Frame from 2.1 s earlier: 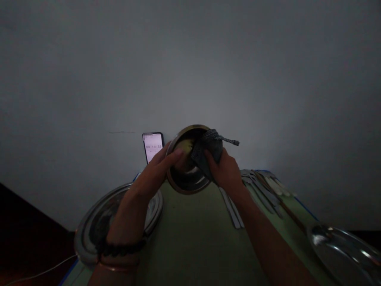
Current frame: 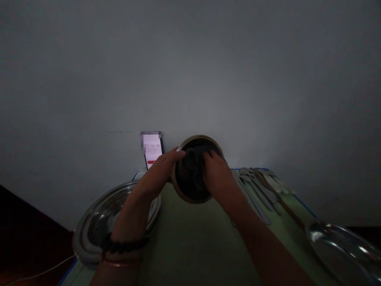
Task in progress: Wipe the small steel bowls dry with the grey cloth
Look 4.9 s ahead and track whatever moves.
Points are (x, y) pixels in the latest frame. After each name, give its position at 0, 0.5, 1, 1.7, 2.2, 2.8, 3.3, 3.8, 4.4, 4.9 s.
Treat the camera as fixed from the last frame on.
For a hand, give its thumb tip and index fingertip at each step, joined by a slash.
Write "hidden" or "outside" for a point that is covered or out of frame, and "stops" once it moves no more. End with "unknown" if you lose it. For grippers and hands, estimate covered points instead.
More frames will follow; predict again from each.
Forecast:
small steel bowl: (198, 169) (196, 169) (196, 170) (220, 168) (206, 160) (212, 172) (199, 158) (200, 156) (183, 177) (192, 168)
grey cloth: (196, 165) (185, 175) (205, 152) (201, 162) (198, 170) (200, 159) (188, 172) (227, 144) (187, 157) (198, 145)
right hand: (208, 163)/(199, 160) (186, 182)/(175, 171) (204, 156)/(200, 154) unknown

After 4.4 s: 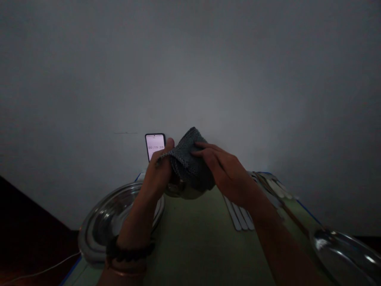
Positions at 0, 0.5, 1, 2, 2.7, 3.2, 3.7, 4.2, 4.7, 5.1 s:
small steel bowl: (186, 179) (195, 170) hidden hidden (182, 154) (186, 153) (186, 142) (198, 137) (214, 150) (203, 145)
grey cloth: (190, 159) (201, 148) (189, 156) (190, 154) (204, 152) (207, 152) (199, 152) (203, 148) (222, 142) (205, 145)
right hand: (199, 157)/(188, 157) (206, 149)/(203, 142) (189, 163)/(185, 149) (196, 160)/(192, 151) (211, 152)/(210, 135) (216, 146)/(213, 134) (194, 166)/(218, 135) (192, 161)/(219, 129) (222, 147)/(236, 128) (199, 158)/(212, 133)

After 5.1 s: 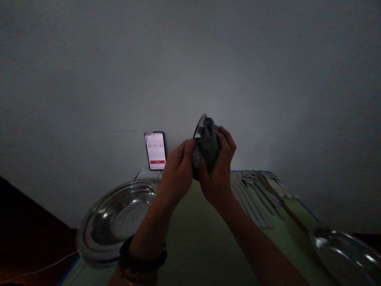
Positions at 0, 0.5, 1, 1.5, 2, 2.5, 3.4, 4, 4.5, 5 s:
small steel bowl: (204, 143) (198, 154) (191, 147) (195, 172) (195, 168) (188, 165) (184, 145) (190, 155) (188, 146) (192, 170)
grey cloth: (207, 144) (226, 151) (215, 150) (203, 160) (208, 154) (193, 153) (194, 154) (195, 150) (196, 149) (194, 156)
left hand: (196, 141)/(204, 154) (176, 134)/(181, 154) (164, 134)/(176, 139) (197, 148)/(198, 166) (196, 142)/(198, 163) (192, 140)/(192, 155) (165, 134)/(178, 141) (176, 144)/(180, 142) (171, 135)/(184, 146) (195, 142)/(192, 166)
right hand: (200, 157)/(213, 132) (234, 140)/(220, 144) (216, 149)/(215, 138) (204, 153)/(201, 147) (213, 150)/(208, 140) (189, 164)/(192, 139) (186, 167)/(201, 136) (192, 161)/(196, 133) (198, 156)/(206, 132) (201, 155)/(195, 135)

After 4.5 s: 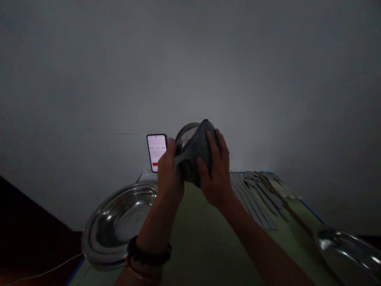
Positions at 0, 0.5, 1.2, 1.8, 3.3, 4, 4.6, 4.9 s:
small steel bowl: (190, 149) (195, 171) (196, 169) (200, 188) (196, 171) (202, 197) (198, 183) (191, 165)
grey cloth: (198, 151) (196, 158) (222, 152) (212, 166) (222, 151) (219, 164) (220, 158) (220, 151)
left hand: (174, 138)/(187, 149) (197, 145)/(195, 168) (174, 139)/(175, 158) (197, 156)/(195, 174) (180, 144)/(181, 161) (197, 154)/(194, 172) (186, 149)/(185, 165) (170, 136)/(171, 155)
right hand: (201, 158)/(207, 134) (203, 157)/(197, 138) (220, 142)/(208, 147) (207, 157)/(205, 167) (220, 143)/(211, 151) (213, 150)/(205, 157) (215, 145)/(204, 152) (220, 141)/(207, 145)

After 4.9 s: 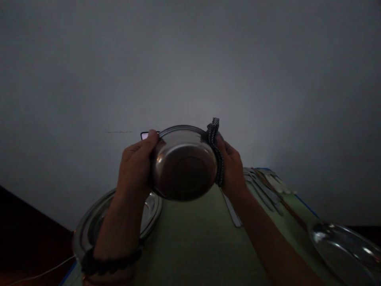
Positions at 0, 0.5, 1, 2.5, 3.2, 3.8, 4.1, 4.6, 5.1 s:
small steel bowl: (185, 163) (188, 177) (194, 182) (192, 186) (192, 175) (194, 175) (187, 153) (199, 177) (190, 153)
grey cloth: (215, 148) (209, 152) (216, 153) (211, 158) (216, 153) (219, 149) (219, 154) (217, 152) (223, 137)
left hand: (162, 133)/(163, 152) (175, 141)/(175, 159) (180, 147)/(178, 162) (181, 145)/(182, 163) (176, 143)/(179, 156) (175, 142)/(176, 154) (156, 134)/(166, 149) (182, 145)/(184, 159) (162, 138)/(170, 146)
right hand: (214, 137)/(201, 142) (210, 140)/(200, 146) (213, 140)/(202, 145) (209, 144)/(199, 147) (213, 141)/(203, 144) (216, 140)/(207, 142) (217, 141)/(206, 140) (215, 142)/(207, 146) (233, 129)/(221, 133)

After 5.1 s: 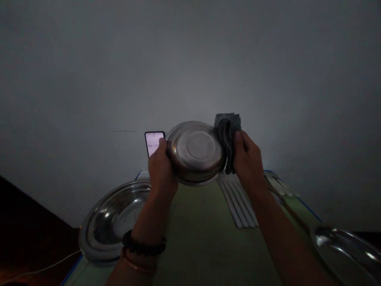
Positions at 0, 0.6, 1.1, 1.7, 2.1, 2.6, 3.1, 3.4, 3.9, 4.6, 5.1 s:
small steel bowl: (195, 153) (197, 163) (182, 147) (201, 158) (196, 160) (185, 151) (197, 166) (189, 157) (200, 154) (190, 149) (201, 161)
grey cloth: (227, 137) (200, 155) (207, 155) (219, 150) (199, 156) (205, 153) (199, 153) (199, 155) (201, 152) (204, 152) (208, 151)
left hand: (167, 138)/(174, 146) (189, 140)/(194, 146) (158, 135)/(180, 129) (183, 140)/(193, 145) (184, 144)/(194, 141) (166, 145)/(176, 136) (187, 144)/(195, 147) (177, 144)/(185, 144) (183, 138)/(193, 142) (173, 142)/(188, 137) (191, 143)/(202, 147)
right hand: (238, 131)/(226, 134) (191, 162)/(189, 139) (211, 151)/(210, 135) (218, 145)/(216, 133) (187, 167)/(186, 144) (204, 162)/(211, 137) (198, 161)/(195, 144) (195, 170)/(194, 147) (196, 163)/(196, 140) (205, 158)/(210, 137) (214, 154)/(208, 136)

